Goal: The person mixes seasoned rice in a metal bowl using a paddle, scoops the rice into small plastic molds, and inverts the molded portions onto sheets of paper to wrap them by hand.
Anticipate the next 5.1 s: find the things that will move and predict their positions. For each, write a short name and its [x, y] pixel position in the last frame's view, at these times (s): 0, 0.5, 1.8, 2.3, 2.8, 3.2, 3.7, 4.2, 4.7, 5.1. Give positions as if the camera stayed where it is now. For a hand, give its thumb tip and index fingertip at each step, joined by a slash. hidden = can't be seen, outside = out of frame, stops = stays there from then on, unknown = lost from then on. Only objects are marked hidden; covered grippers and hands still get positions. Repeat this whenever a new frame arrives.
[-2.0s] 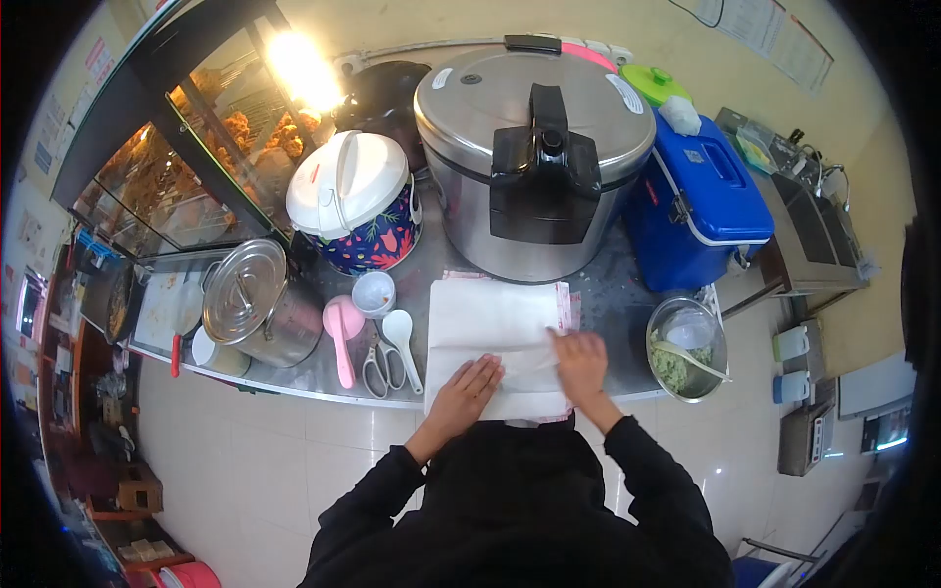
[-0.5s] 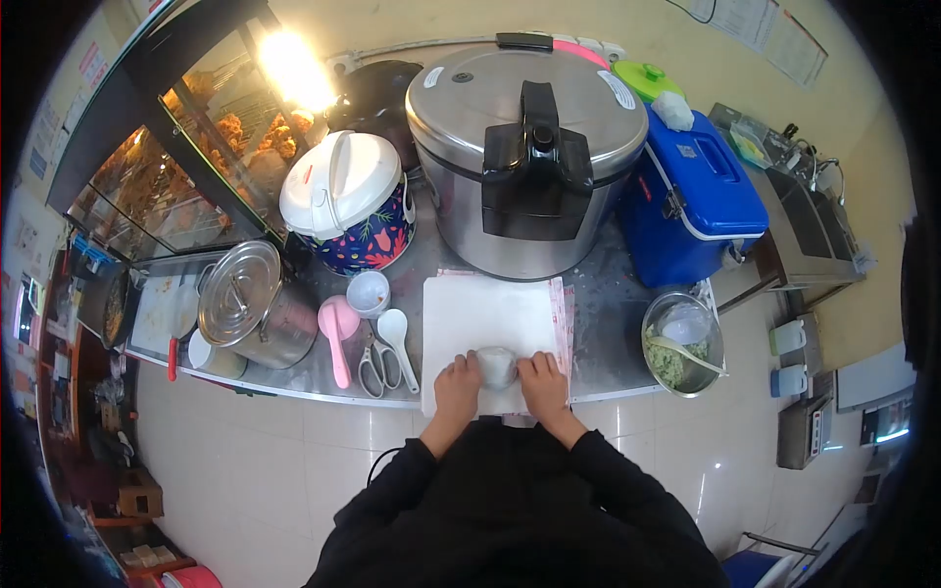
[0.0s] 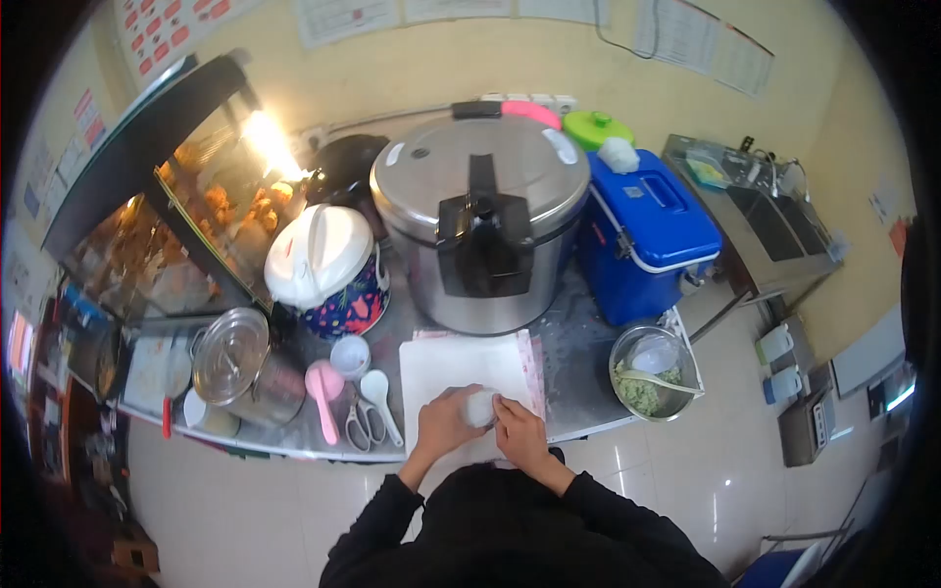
paper-wrapped rice packet: [479, 407] [616, 335] [649, 156] stops
clear plastic rice mold: [654, 353] [654, 353] [665, 354] [629, 340] [600, 357] [596, 357] [618, 349] [652, 351] [599, 357] [601, 377]
cream rice paddle: [656, 381] [656, 381] [651, 392] [673, 367] [641, 401] [624, 397] [661, 372] [640, 370] [650, 376] [623, 413]
green seasoned rice portion: [638, 394] [638, 394] [638, 394] [638, 394] [638, 394] [630, 383] [666, 345] [649, 349] [590, 361] [593, 380]
left hand: [487, 423]/[481, 383] [606, 356]/[598, 308] [658, 362]/[666, 334] [617, 350]/[609, 313] [580, 359]/[576, 345] [577, 358]/[574, 345] [595, 351]/[594, 336] [629, 347]/[634, 332] [620, 380]/[600, 349] [625, 397]/[606, 377]
right hand: [501, 418]/[496, 395] [603, 353]/[633, 316] [699, 384]/[700, 377] [713, 385]/[711, 364] [669, 423]/[671, 401] [665, 401]/[655, 392] [707, 386]/[699, 370] [703, 397]/[698, 378] [700, 378]/[695, 375] [663, 424]/[660, 422]

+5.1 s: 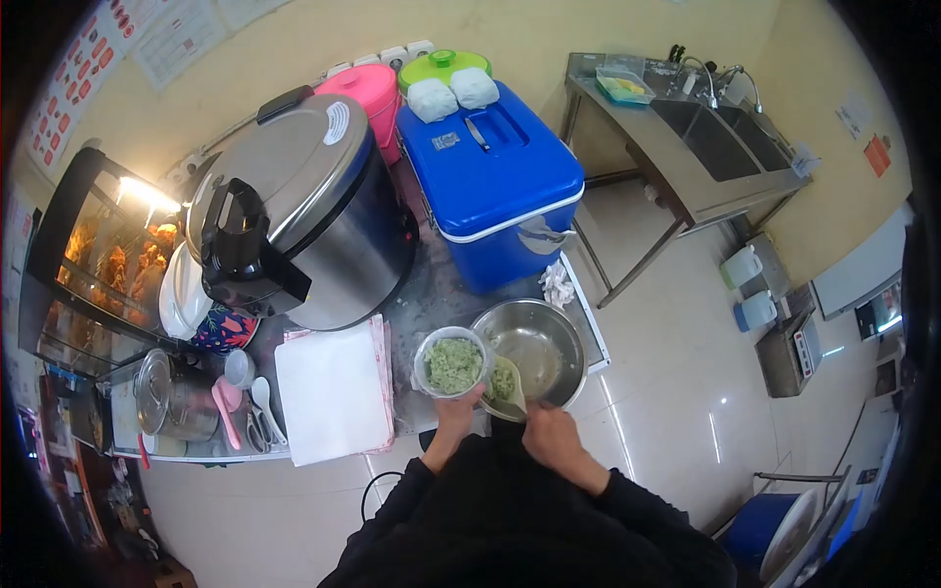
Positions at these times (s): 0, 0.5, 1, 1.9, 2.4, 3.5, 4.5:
clear plastic rice mold: [451, 363] [419, 344] [476, 350] [481, 354] [482, 352] [437, 349] [439, 358]
cream rice paddle: [512, 390] [527, 371] [494, 366] [522, 330] [511, 339] [518, 331] [508, 371]
green seasoned rice portion: [451, 365] [422, 347] [471, 351] [480, 361] [483, 361] [436, 349] [438, 357]
left hand: [479, 386]/[456, 363] [455, 371]/[414, 334] [504, 384]/[449, 325] [504, 392]/[463, 323] [509, 388]/[465, 320] [454, 376]/[435, 342] [456, 387]/[439, 349]
right hand: [528, 419]/[528, 415] [557, 395]/[545, 380] [555, 413]/[526, 387] [584, 361]/[570, 350] [577, 349]/[566, 349] [574, 345]/[555, 337] [537, 390]/[529, 384]

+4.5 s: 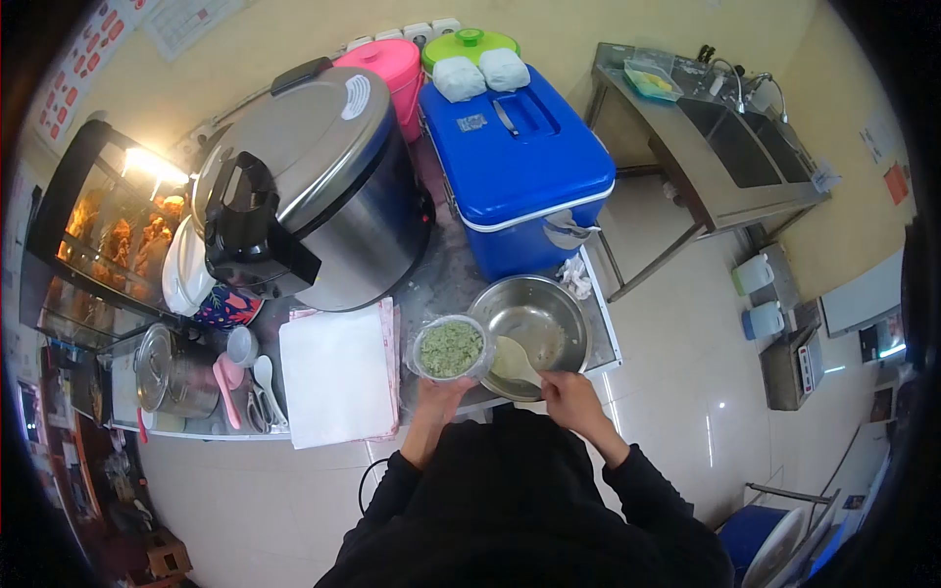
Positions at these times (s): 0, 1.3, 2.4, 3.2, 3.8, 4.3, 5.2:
clear plastic rice mold: [450, 348] [457, 362] [391, 393] [324, 363] [313, 354] [326, 349] [358, 332]
cream rice paddle: [519, 366] [485, 342] [538, 345] [525, 356] stops
green seasoned rice portion: [450, 348] [456, 366] [394, 393] [325, 365] [318, 378] [318, 378] [362, 330]
white wrapping paper sheets: [338, 375] [338, 375] [338, 375] [338, 375] [338, 375] [338, 375] [352, 362]
left hand: [467, 380]/[450, 339] [493, 390]/[425, 334] [424, 425]/[377, 377] [334, 430]/[308, 408] [330, 432]/[310, 417] [306, 406]/[286, 392] [309, 342]/[319, 339]
right hand: [548, 388]/[541, 381] [546, 371]/[532, 353] [566, 370]/[566, 356] [320, 361]/[325, 340] [316, 365]/[308, 334] [320, 360]/[330, 321] [372, 320]/[360, 318]

